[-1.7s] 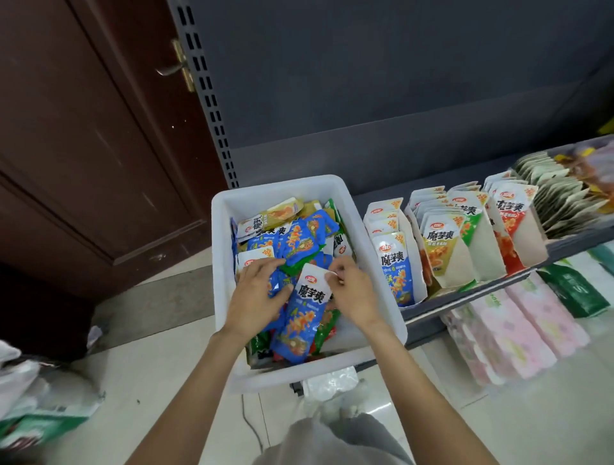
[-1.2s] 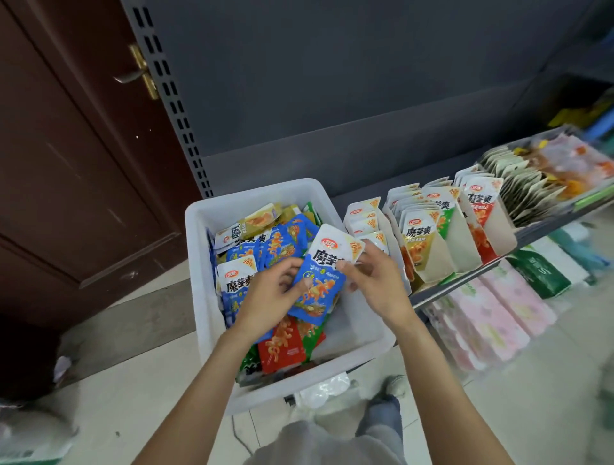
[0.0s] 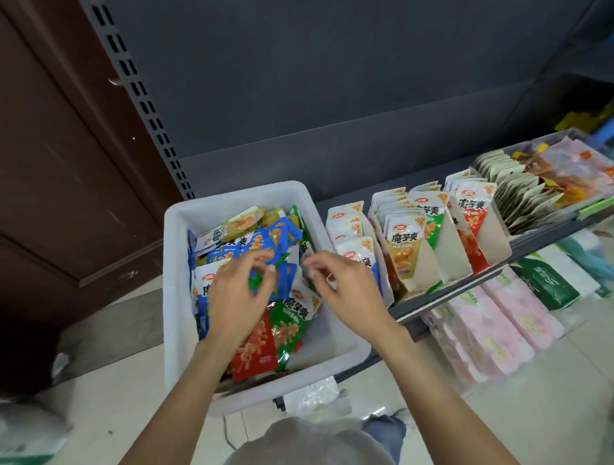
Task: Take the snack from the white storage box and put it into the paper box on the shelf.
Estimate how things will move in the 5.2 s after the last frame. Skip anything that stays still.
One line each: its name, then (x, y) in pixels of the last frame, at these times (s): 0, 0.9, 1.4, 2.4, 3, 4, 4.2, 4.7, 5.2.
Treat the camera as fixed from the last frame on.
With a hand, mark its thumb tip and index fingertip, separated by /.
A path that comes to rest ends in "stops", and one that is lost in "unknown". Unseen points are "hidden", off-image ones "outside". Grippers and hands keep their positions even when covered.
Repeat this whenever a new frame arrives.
blue konjac snack packet: (205, 288) (267, 273) (382, 237) (363, 274) (363, 274) hidden hidden hidden hidden
blue konjac snack packet: hidden hidden (267, 283) (267, 283) (262, 290) (365, 265) (366, 266) (361, 265) (359, 258)
left hand: (273, 265)/(274, 254) (267, 287)/(251, 253) (360, 250)/(360, 242) (254, 295)/(250, 274) (252, 309)/(237, 277) (358, 260)/(353, 228) (359, 259)/(355, 231) (337, 235)/(326, 219) (338, 234)/(327, 210)
right hand: (313, 269)/(306, 262) (281, 273)/(283, 253) (402, 221)/(400, 226) (284, 291)/(278, 282) (280, 280)/(293, 264) (376, 282)/(391, 274) (369, 290)/(377, 287) (368, 289)/(369, 292) (366, 284)/(365, 286)

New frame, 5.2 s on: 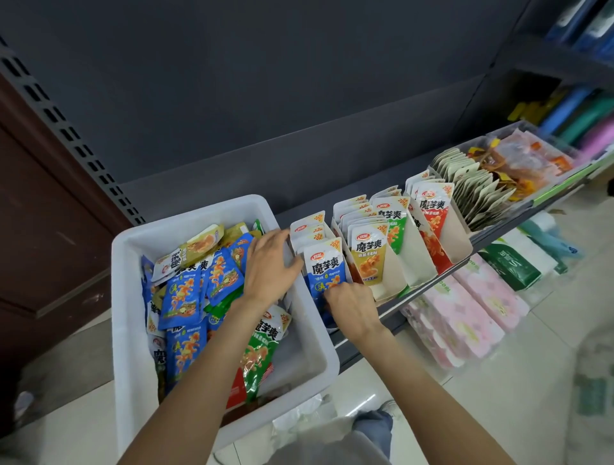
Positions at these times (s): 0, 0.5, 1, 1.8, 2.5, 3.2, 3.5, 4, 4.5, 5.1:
blue konjac snack packet: (238, 312) (238, 312) (239, 316) (331, 261) (325, 278) (321, 280) stops
blue konjac snack packet: (185, 349) (185, 349) (185, 349) (185, 349) (185, 349) (185, 349) (185, 349) (193, 347) (248, 343) (338, 268)
left hand: (300, 250)/(288, 225) (222, 318)/(217, 293) (220, 338)/(209, 310) (323, 266)/(315, 249) (314, 266)/(308, 249) (296, 261)/(291, 240) (192, 320)/(189, 308) (218, 357)/(203, 330) (211, 331)/(209, 315) (323, 278)/(318, 271)
right hand: (334, 297)/(333, 298) (276, 314)/(274, 308) (248, 313)/(253, 287) (346, 285)/(358, 278) (348, 292)/(339, 293) (331, 297)/(336, 293) (268, 319)/(265, 313) (199, 330)/(221, 326) (275, 333)/(266, 317) (356, 273)/(356, 265)

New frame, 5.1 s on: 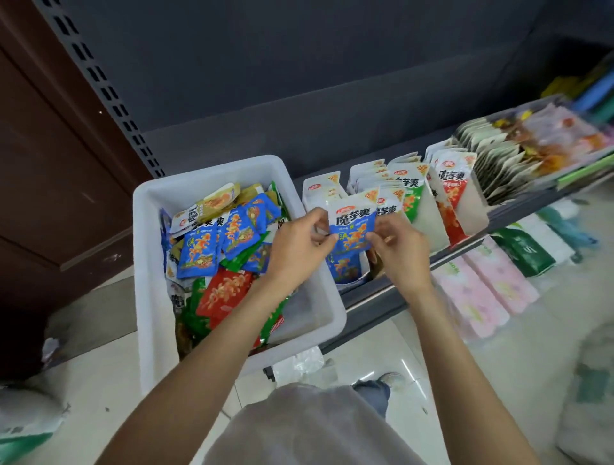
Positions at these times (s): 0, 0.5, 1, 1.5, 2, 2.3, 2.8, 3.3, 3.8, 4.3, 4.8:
blue konjac snack packet: (352, 223) (341, 242) (336, 243) (331, 258) (331, 258) (331, 258) (331, 258) hidden hidden hidden hidden
blue konjac snack packet: (237, 231) (237, 231) (237, 231) (234, 229) (253, 234) (313, 210) (342, 224) (338, 242) stops
blue konjac snack packet: hidden hidden hidden hidden hidden (243, 222) (243, 222) (237, 226) (232, 229) (230, 226) (294, 217)
left hand: (336, 235)/(332, 228) (328, 228)/(320, 220) (320, 220)/(317, 204) (228, 258)/(217, 235) (219, 235)/(224, 241) (300, 241)/(292, 233) (330, 222)/(318, 216) (274, 215)/(271, 210) (227, 252)/(220, 233) (222, 229)/(233, 236) (297, 234)/(290, 214)
right hand: (368, 234)/(369, 227) (360, 246)/(360, 235) (346, 247)/(346, 238) (241, 223)/(254, 213) (262, 243)/(264, 235) (330, 238)/(330, 236) (365, 236)/(363, 233) (344, 222)/(340, 211) (264, 237)/(237, 211) (265, 232)/(259, 227) (326, 244)/(332, 225)

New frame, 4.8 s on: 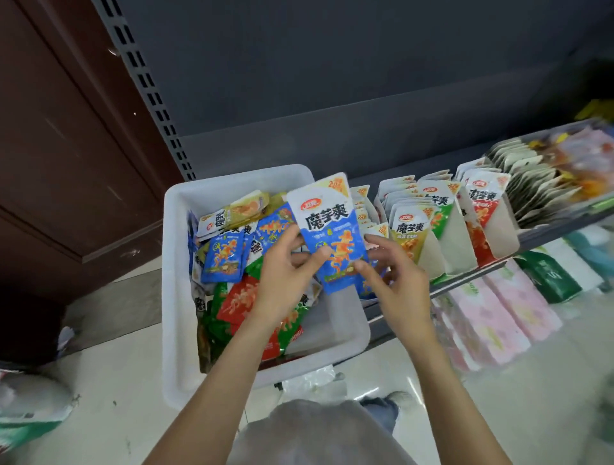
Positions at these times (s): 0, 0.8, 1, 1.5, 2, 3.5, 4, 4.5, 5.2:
blue konjac snack packet: (329, 231) (373, 267) (369, 255) (369, 255) (369, 255) hidden hidden hidden hidden
blue konjac snack packet: (273, 228) (273, 228) (273, 228) (264, 234) (264, 221) (373, 254) (373, 265) (370, 271) (370, 271)
left hand: (326, 247)/(322, 226) (360, 247)/(359, 239) (332, 235)/(329, 225) (253, 262)/(245, 239) (225, 224)/(221, 221) (361, 242)/(354, 232) (368, 245)/(364, 231) (331, 236)/(327, 225) (255, 273)/(239, 239)
right hand: (355, 259)/(362, 240) (382, 264)/(389, 259) (385, 250)/(391, 241) (290, 242)/(268, 215) (298, 229)/(299, 228) (386, 273)/(387, 270) (384, 260)/(392, 264) (389, 257)/(397, 252) (262, 265)/(256, 237)

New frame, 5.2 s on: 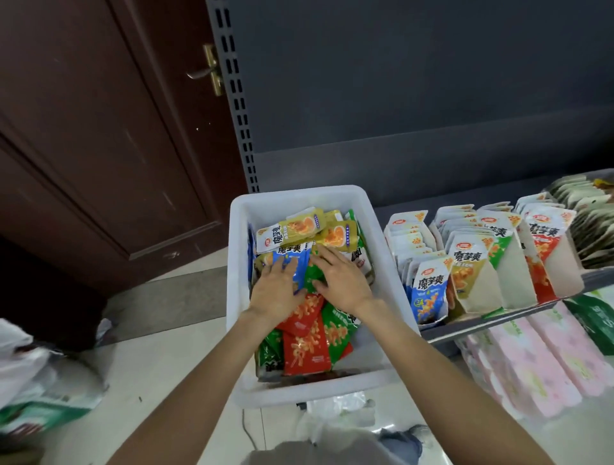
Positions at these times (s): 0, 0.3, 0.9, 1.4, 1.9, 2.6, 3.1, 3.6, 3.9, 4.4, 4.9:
blue konjac snack packet: (292, 261) (309, 278) (478, 269) (454, 278) (443, 292) (448, 295) (448, 295) (448, 295) (448, 295) hidden hidden
blue konjac snack packet: hidden hidden (303, 275) (303, 275) (303, 275) (303, 275) (305, 272) (382, 262) (483, 266) (441, 288) (430, 295)
left hand: (306, 286)/(293, 252) (322, 307)/(305, 261) (437, 281)/(437, 275) (426, 283)/(419, 281) (423, 281)/(421, 272) (317, 261)/(318, 250) (316, 296)/(289, 255) (365, 283)/(356, 250) (445, 287)/(448, 285) (430, 288)/(424, 278) (425, 290)/(413, 283)
right hand: (314, 279)/(310, 251) (315, 274)/(329, 261) (452, 284)/(468, 267) (445, 292)/(450, 283) (439, 297)/(451, 292) (411, 291)/(406, 280) (324, 283)/(330, 268) (386, 272)/(386, 260) (483, 276)/(481, 275) (443, 293)/(441, 282) (434, 301)/(445, 301)

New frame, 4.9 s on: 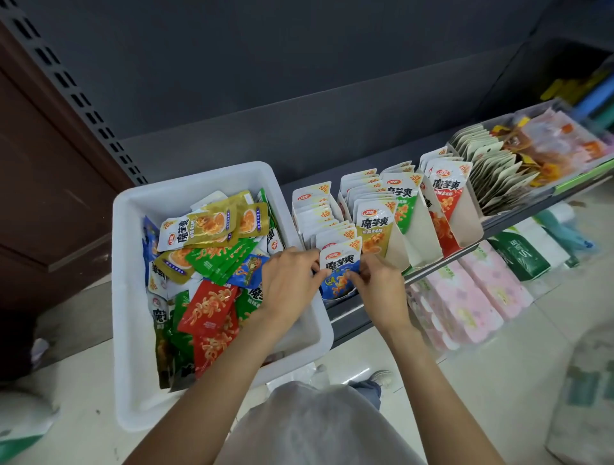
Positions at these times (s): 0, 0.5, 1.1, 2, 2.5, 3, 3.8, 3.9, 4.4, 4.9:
green konjac snack packet: (260, 317) (260, 317) (260, 317) (252, 319) (242, 263) (522, 183) (406, 216) stops
left hand: (332, 265)/(321, 260) (263, 246)/(267, 245) (227, 316)/(219, 273) (232, 330)/(228, 283) (242, 265)/(236, 258) (421, 233)/(428, 210) (421, 264)/(415, 254) (430, 259)/(425, 251) (232, 272)/(227, 250) (228, 266)/(215, 245)
right hand: (347, 273)/(357, 271) (346, 267)/(347, 256) (246, 309)/(240, 270) (263, 287)/(274, 269) (252, 229)/(260, 224) (568, 165)/(576, 158) (429, 193)/(429, 170) (445, 193)/(445, 172) (306, 249)/(293, 247) (243, 270)/(238, 244)

